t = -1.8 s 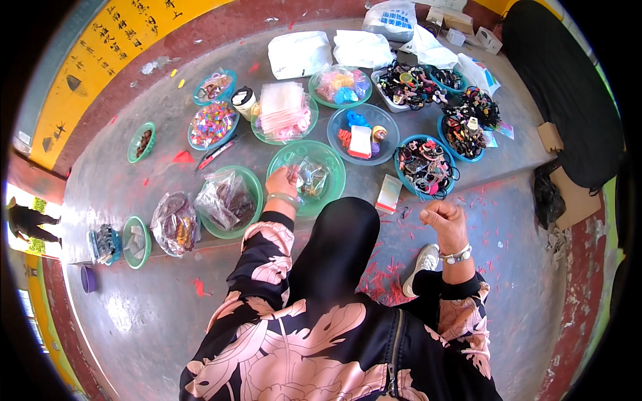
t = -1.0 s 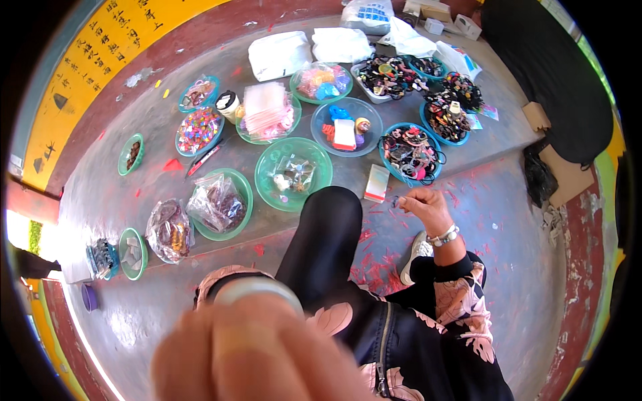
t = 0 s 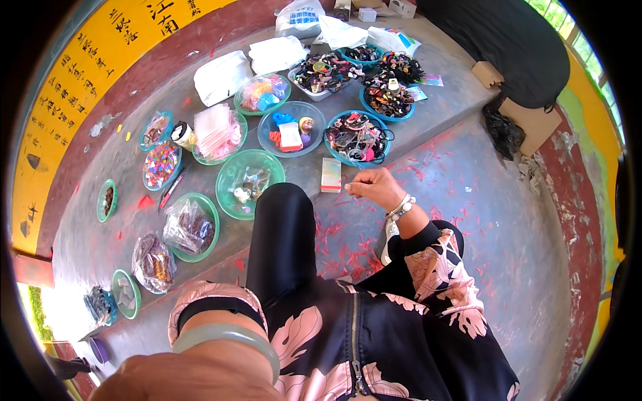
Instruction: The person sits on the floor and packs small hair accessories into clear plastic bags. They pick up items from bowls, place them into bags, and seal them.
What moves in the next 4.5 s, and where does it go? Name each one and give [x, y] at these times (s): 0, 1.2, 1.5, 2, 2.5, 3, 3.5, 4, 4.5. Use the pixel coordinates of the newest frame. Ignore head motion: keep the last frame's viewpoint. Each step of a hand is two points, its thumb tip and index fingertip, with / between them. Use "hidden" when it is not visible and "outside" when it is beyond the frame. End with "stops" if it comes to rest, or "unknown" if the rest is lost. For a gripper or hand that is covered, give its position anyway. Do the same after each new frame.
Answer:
stack of small clear bags with red strips: [290, 137] [290, 137] [290, 137] [291, 138] [316, 126] [328, 158] [321, 155] stops
right hand: [348, 186]/[352, 192] [345, 196]/[352, 202] [336, 205]/[343, 207] [338, 207]/[344, 209] [348, 167]/[347, 173] [350, 171]/[351, 177] [348, 170]/[358, 175] [352, 166]/[359, 168] [349, 167]/[357, 168]

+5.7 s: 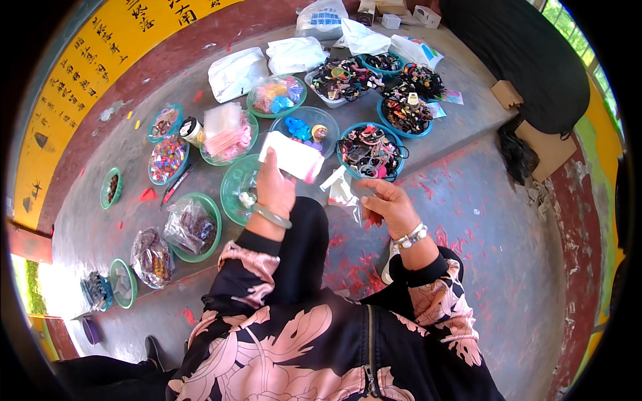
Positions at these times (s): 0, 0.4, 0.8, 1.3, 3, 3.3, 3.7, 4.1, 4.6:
small clear bag with red strip: [346, 192] [350, 209] [366, 201] [362, 196] [361, 197] [362, 193] [352, 186] [360, 193] [360, 196]
left hand: [271, 150]/[280, 142] [271, 143]/[276, 143] [286, 131]/[276, 128] [353, 212]/[369, 198] [352, 195]/[359, 199] [356, 198]/[361, 195] [345, 191]/[357, 193] [354, 201]/[363, 200] [352, 198]/[359, 199]
right hand: [366, 198]/[359, 188] [365, 196]/[361, 197] [375, 183]/[369, 188] [378, 189]/[370, 197] [371, 197]/[372, 197] [374, 192]/[380, 193] [359, 202]/[363, 190] [371, 197]/[370, 197] [377, 192]/[380, 183]

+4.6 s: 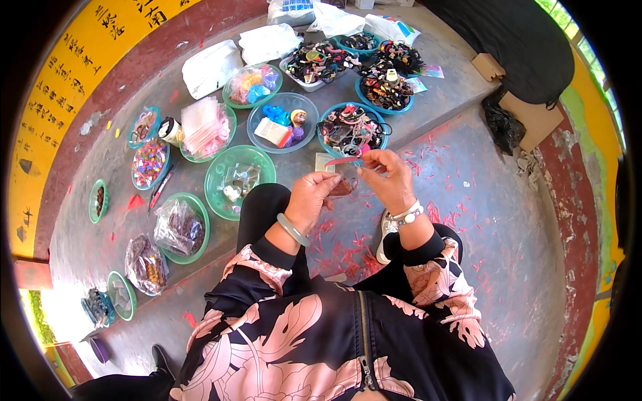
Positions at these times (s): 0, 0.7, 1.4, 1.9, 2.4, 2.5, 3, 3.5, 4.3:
small clear bag with red strip: [343, 175] [340, 184] [339, 180] [344, 192] [350, 185] [348, 183] [343, 182] [344, 198] [336, 205]
left hand: [336, 178]/[343, 179] [339, 184]/[344, 184] [328, 179]/[331, 170] [344, 187]/[339, 160] [342, 184]/[347, 186] [337, 179]/[343, 182] [340, 179]/[345, 176] [334, 177]/[343, 179] [338, 179]/[349, 185]
right hand: [361, 170]/[362, 160] [354, 181]/[351, 174] [358, 168]/[345, 185] [367, 185]/[366, 184] [365, 175]/[364, 170] [370, 168]/[370, 160] [354, 183]/[350, 171] [363, 186]/[355, 170] [352, 202]/[349, 191]

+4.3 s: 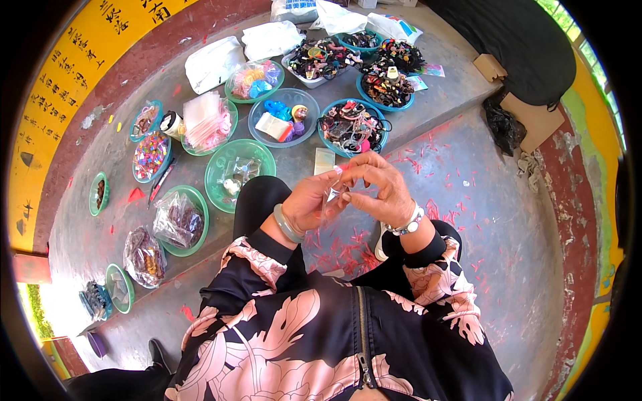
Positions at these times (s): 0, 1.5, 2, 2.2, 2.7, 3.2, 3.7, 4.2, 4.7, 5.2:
small clear bag with red strip: [335, 195] [346, 200] [347, 192] [349, 184] [337, 169] [321, 159] [313, 123] [309, 121] [317, 119] [303, 116]
left hand: [337, 170]/[349, 176] [338, 213]/[341, 188] [355, 211]/[361, 192] [352, 200]/[359, 184] [338, 173]/[340, 156] [318, 153]/[323, 155] [312, 119]/[312, 115] [308, 115]/[313, 115] [312, 115]/[316, 116] [297, 114]/[302, 115]
right hand: [351, 193]/[348, 182] [354, 212]/[357, 210] [358, 208]/[353, 204] [354, 196]/[350, 193] [348, 183]/[344, 180] [335, 171]/[330, 163] [328, 128]/[320, 123] [319, 132]/[315, 126] [333, 127]/[326, 119] [354, 119]/[354, 119]

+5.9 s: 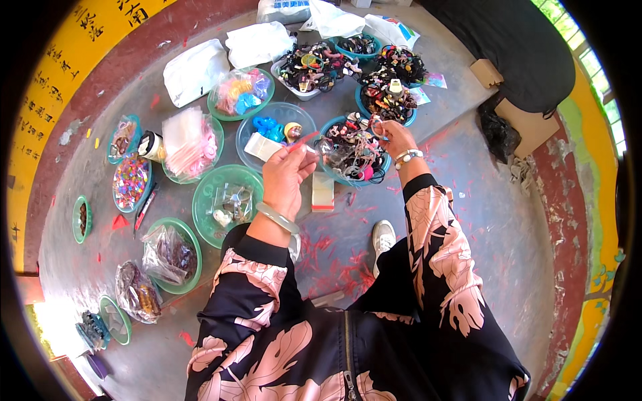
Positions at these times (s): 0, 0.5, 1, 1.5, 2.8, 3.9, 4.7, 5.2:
small clear bag with red strip: [316, 149] [326, 153] [338, 164] [357, 177] [358, 187] [352, 191] [353, 193] [356, 182]
pink hair tie with dark red ornament: [378, 128] [382, 138] [377, 170] [367, 167] [365, 185] [352, 196] [354, 203] [357, 194]
left hand: [301, 145]/[307, 145] [306, 150]/[312, 150] [328, 156]/[331, 158] [353, 174]/[355, 175] [356, 174]/[362, 182] [354, 170]/[360, 176] [353, 169]/[362, 173] [342, 158]/[353, 161]
right hand: [383, 122]/[381, 124] [387, 134]/[373, 125] [390, 177]/[384, 161] [377, 176]/[378, 168] [375, 183]/[374, 177] [368, 185]/[368, 178] [366, 186]/[360, 179] [371, 172]/[371, 160]

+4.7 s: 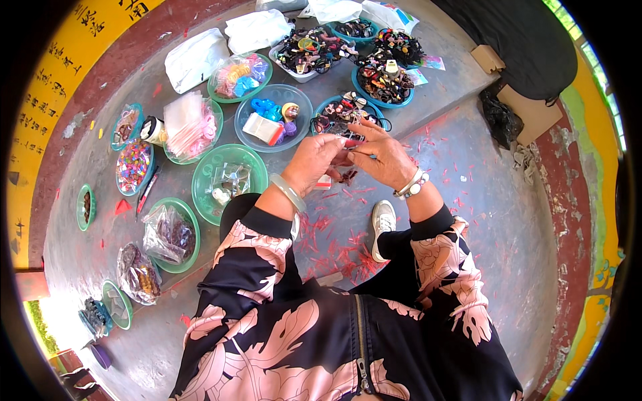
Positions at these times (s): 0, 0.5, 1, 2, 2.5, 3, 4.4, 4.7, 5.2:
small clear bag with red strip: [343, 163] [345, 152] [352, 146] [346, 150] [347, 150] [347, 152] [351, 153] [353, 156] [361, 156]
pink hair tie with dark red ornament: [344, 172] [348, 164] [356, 157] [347, 159] [349, 160] [347, 160] hidden hidden hidden
left hand: [342, 139]/[352, 144] [330, 128]/[342, 132] [341, 133]/[349, 128] [330, 130]/[341, 130] [332, 130]/[344, 131] [345, 141]/[353, 136] [346, 157]/[352, 154] [349, 160]/[354, 158] [354, 158]/[360, 152]
right hand: [356, 156]/[349, 149] [360, 141]/[361, 131] [360, 136]/[355, 135] [360, 133]/[355, 133] [368, 130]/[361, 132] [361, 139]/[358, 136] [356, 156]/[357, 153] [359, 160]/[359, 157] [372, 152]/[370, 151]

